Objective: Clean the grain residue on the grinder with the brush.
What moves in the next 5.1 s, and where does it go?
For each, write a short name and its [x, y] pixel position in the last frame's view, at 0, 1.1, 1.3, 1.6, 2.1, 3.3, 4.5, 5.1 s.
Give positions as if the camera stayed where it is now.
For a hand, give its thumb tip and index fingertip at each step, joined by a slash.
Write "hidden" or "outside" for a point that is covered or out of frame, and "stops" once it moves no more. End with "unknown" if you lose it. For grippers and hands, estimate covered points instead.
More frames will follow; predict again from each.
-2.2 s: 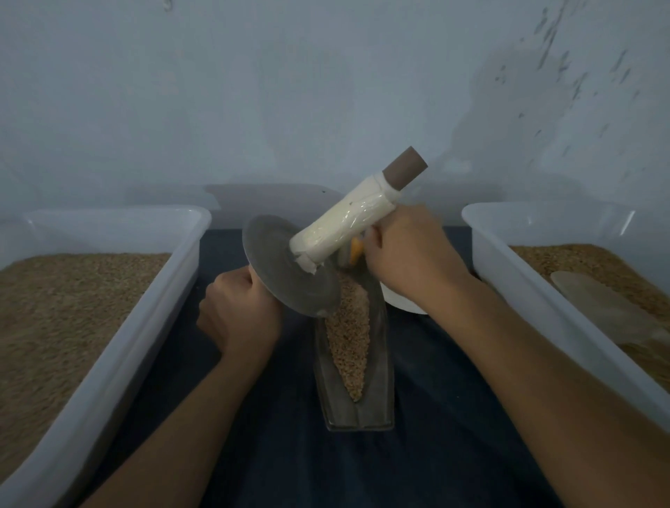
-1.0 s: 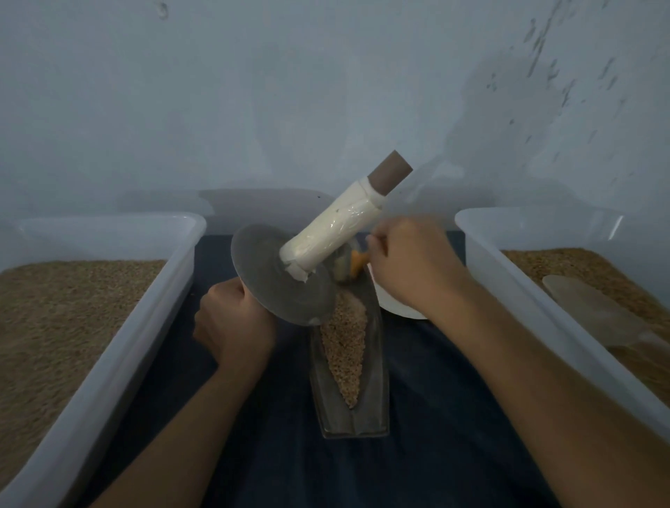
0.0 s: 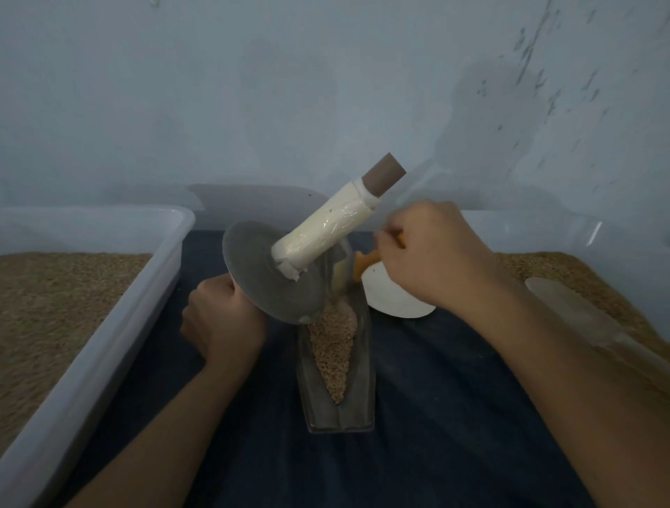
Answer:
metal grinding wheel with wrapped wooden handle: [276, 270] [293, 260] [292, 260] [290, 260] [285, 260] [279, 263] [271, 258] [280, 264]
orange-handled brush: [373, 257] [385, 273] [394, 290] [383, 291] [377, 295] [373, 279] [392, 273] [402, 264]
left hand: [230, 287]/[247, 306] [240, 267]/[255, 311] [241, 267]/[253, 314] [242, 268]/[253, 314] [237, 268]/[250, 313] [228, 276]/[245, 311] [223, 277]/[242, 308] [232, 275]/[249, 311]
right hand: [379, 229]/[392, 262] [396, 188]/[420, 242] [402, 196]/[424, 248] [390, 210]/[411, 259] [377, 207]/[407, 257] [390, 203]/[414, 258] [414, 197]/[442, 258] [408, 266]/[414, 271]

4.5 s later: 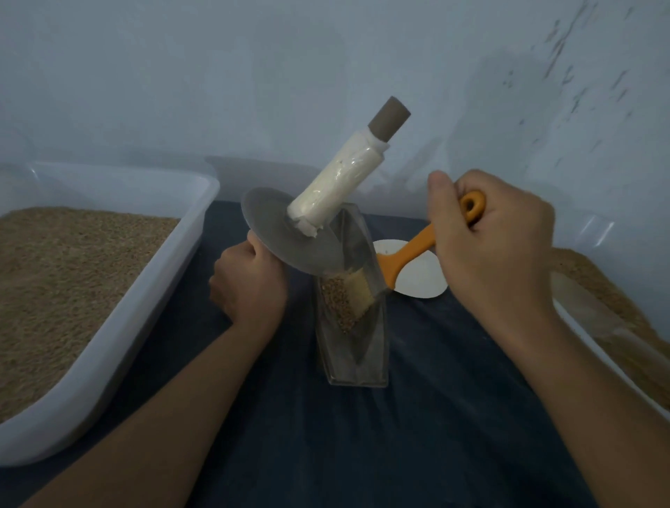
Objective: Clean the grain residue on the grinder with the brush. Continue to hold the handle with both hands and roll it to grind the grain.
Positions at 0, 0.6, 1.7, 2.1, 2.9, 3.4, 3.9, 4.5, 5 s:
metal grinding wheel with wrapped wooden handle: [294, 228] [302, 235] [356, 255] [344, 263] [342, 243] [349, 256] [345, 255] [344, 233] [348, 274]
orange-handled brush: [410, 250] [415, 247] [418, 302] stops
left hand: [248, 243]/[265, 273] [255, 242]/[271, 276] [316, 217]/[299, 256] [315, 238]/[298, 268] [320, 227]/[302, 236] [318, 238]/[299, 245] [314, 240]/[299, 249] [322, 214]/[303, 226] [302, 275]/[296, 278]
right hand: [445, 174]/[465, 235] [427, 244]/[430, 252] [389, 216]/[410, 257] [393, 233]/[403, 275] [384, 211]/[396, 242] [392, 228]/[398, 260] [388, 227]/[397, 264] [376, 212]/[386, 230] [395, 245]/[401, 284]

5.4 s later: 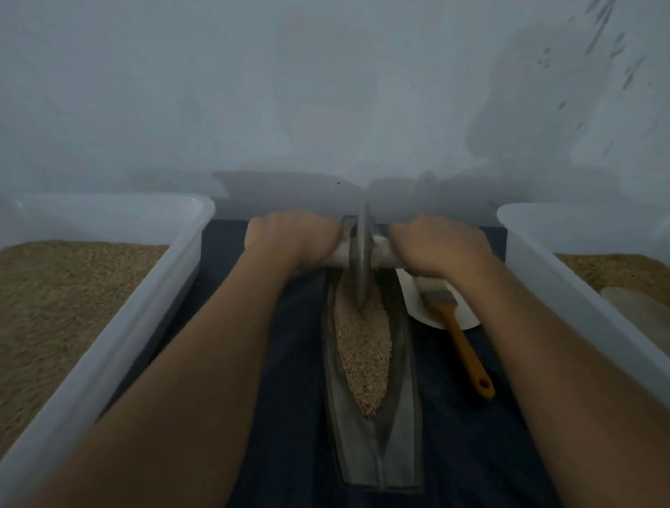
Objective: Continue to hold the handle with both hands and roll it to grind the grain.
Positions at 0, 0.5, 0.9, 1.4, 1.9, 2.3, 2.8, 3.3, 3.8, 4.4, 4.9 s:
metal grinding wheel with wrapped wooden handle: [361, 252] [360, 302] [357, 254] [360, 310] [361, 248] [363, 308] [362, 248] [362, 311] [362, 253] [359, 266] [358, 275]
left hand: [331, 226]/[310, 243] [315, 299]/[298, 314] [321, 235]/[305, 248] [313, 302]/[300, 312] [332, 234]/[313, 251] [304, 304]/[297, 315] [331, 225]/[314, 236] [300, 311]/[292, 320] [329, 237]/[310, 247] [324, 249]/[307, 252] [326, 258]/[312, 267]
right hand: [400, 238]/[411, 258] [412, 265]/[427, 318] [399, 233]/[408, 252] [416, 273]/[429, 322] [402, 241]/[406, 253] [422, 275]/[433, 326] [400, 237]/[408, 253] [418, 276]/[430, 326] [399, 237]/[409, 257] [401, 228]/[418, 258] [401, 239]/[416, 277]

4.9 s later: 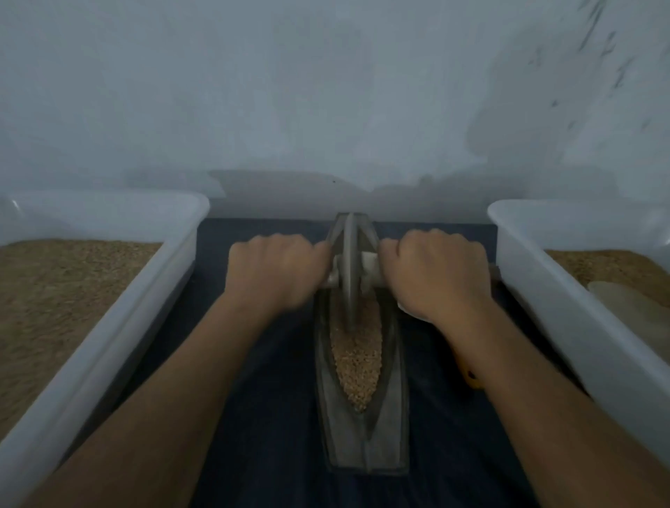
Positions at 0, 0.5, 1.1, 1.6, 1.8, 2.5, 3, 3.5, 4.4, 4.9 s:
metal grinding wheel with wrapped wooden handle: [351, 269] [355, 255] [361, 303] [354, 244] [356, 256] [353, 248] [362, 299] [349, 248] [351, 256] [360, 297]
left hand: [319, 253]/[306, 261] [321, 234]/[304, 248] [299, 300]/[294, 307] [325, 226]/[310, 237] [325, 234]/[310, 244] [321, 233]/[306, 241] [311, 283]/[293, 307] [326, 233]/[310, 241] [322, 234]/[305, 246] [312, 279]/[295, 300]
right hand: [392, 233]/[408, 270] [395, 227]/[404, 252] [413, 269]/[425, 323] [392, 236]/[399, 253] [394, 226]/[408, 255] [386, 234]/[396, 246] [419, 269]/[428, 317] [388, 236]/[397, 250] [391, 235]/[404, 253] [414, 265]/[424, 312]

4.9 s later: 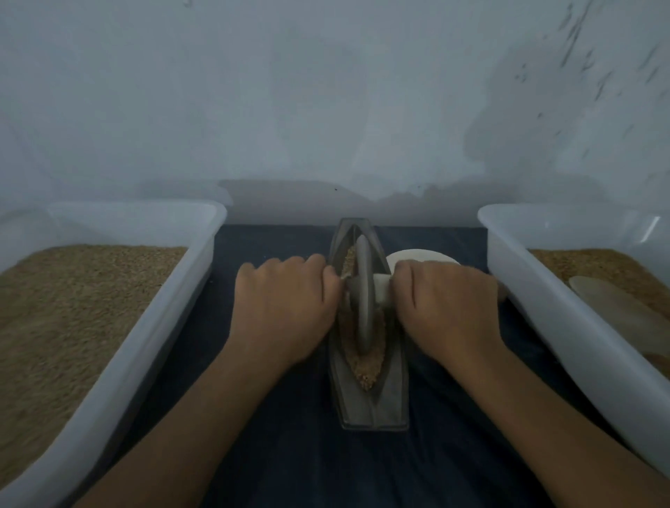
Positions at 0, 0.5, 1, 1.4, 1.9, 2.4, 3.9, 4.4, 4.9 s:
metal grinding wheel with wrapped wooden handle: [364, 291] [356, 244] [364, 300] [354, 247] [356, 280] [357, 244] [358, 285] [360, 237] [359, 288]
left hand: [322, 276]/[307, 295] [330, 228]/[318, 234] [321, 287]/[306, 313] [327, 234]/[314, 244] [318, 276]/[306, 286] [327, 230]/[312, 241] [326, 272]/[306, 289] [333, 219]/[315, 232] [325, 274]/[305, 298]
right hand: [411, 262]/[420, 303] [380, 232]/[393, 254] [407, 268]/[417, 310] [382, 224]/[393, 244] [394, 251]/[409, 290] [380, 223]/[391, 248] [404, 257]/[418, 297] [383, 224]/[392, 248] [403, 262]/[417, 302]

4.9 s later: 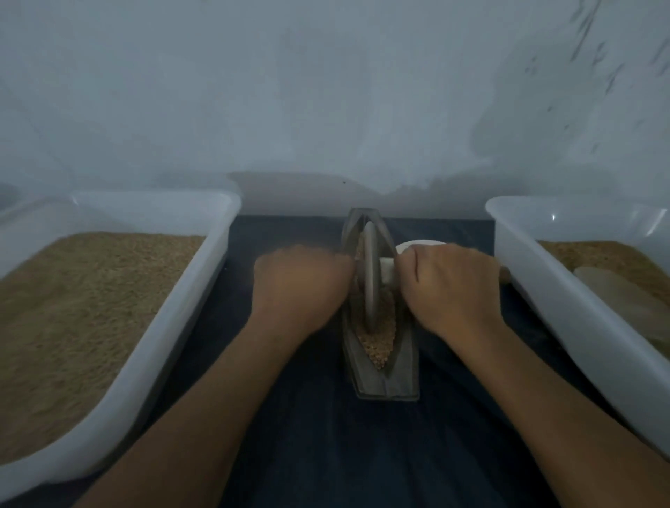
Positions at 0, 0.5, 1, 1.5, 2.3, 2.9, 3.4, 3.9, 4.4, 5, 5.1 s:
metal grinding wheel with wrapped wooden handle: [371, 273] [364, 231] [373, 278] [367, 231] [372, 237] [378, 282] [364, 226] [378, 280] [361, 222] [371, 276] [368, 256]
left hand: [338, 260]/[317, 284] [338, 223]/[330, 226] [323, 275]/[315, 296] [344, 219]/[332, 232] [348, 211]/[328, 220] [336, 263]/[319, 291] [339, 220]/[332, 222] [339, 260]/[319, 284] [341, 213]/[330, 220] [333, 264]/[322, 278] [331, 233]/[325, 246]
right hand: [414, 248]/[427, 287] [387, 216]/[396, 238] [420, 248]/[431, 286] [388, 215]/[398, 241] [396, 223]/[406, 245] [425, 256]/[435, 294] [388, 206]/[397, 232] [422, 256]/[432, 292] [386, 199]/[400, 223] [407, 250]/[419, 281] [395, 221]/[410, 243]

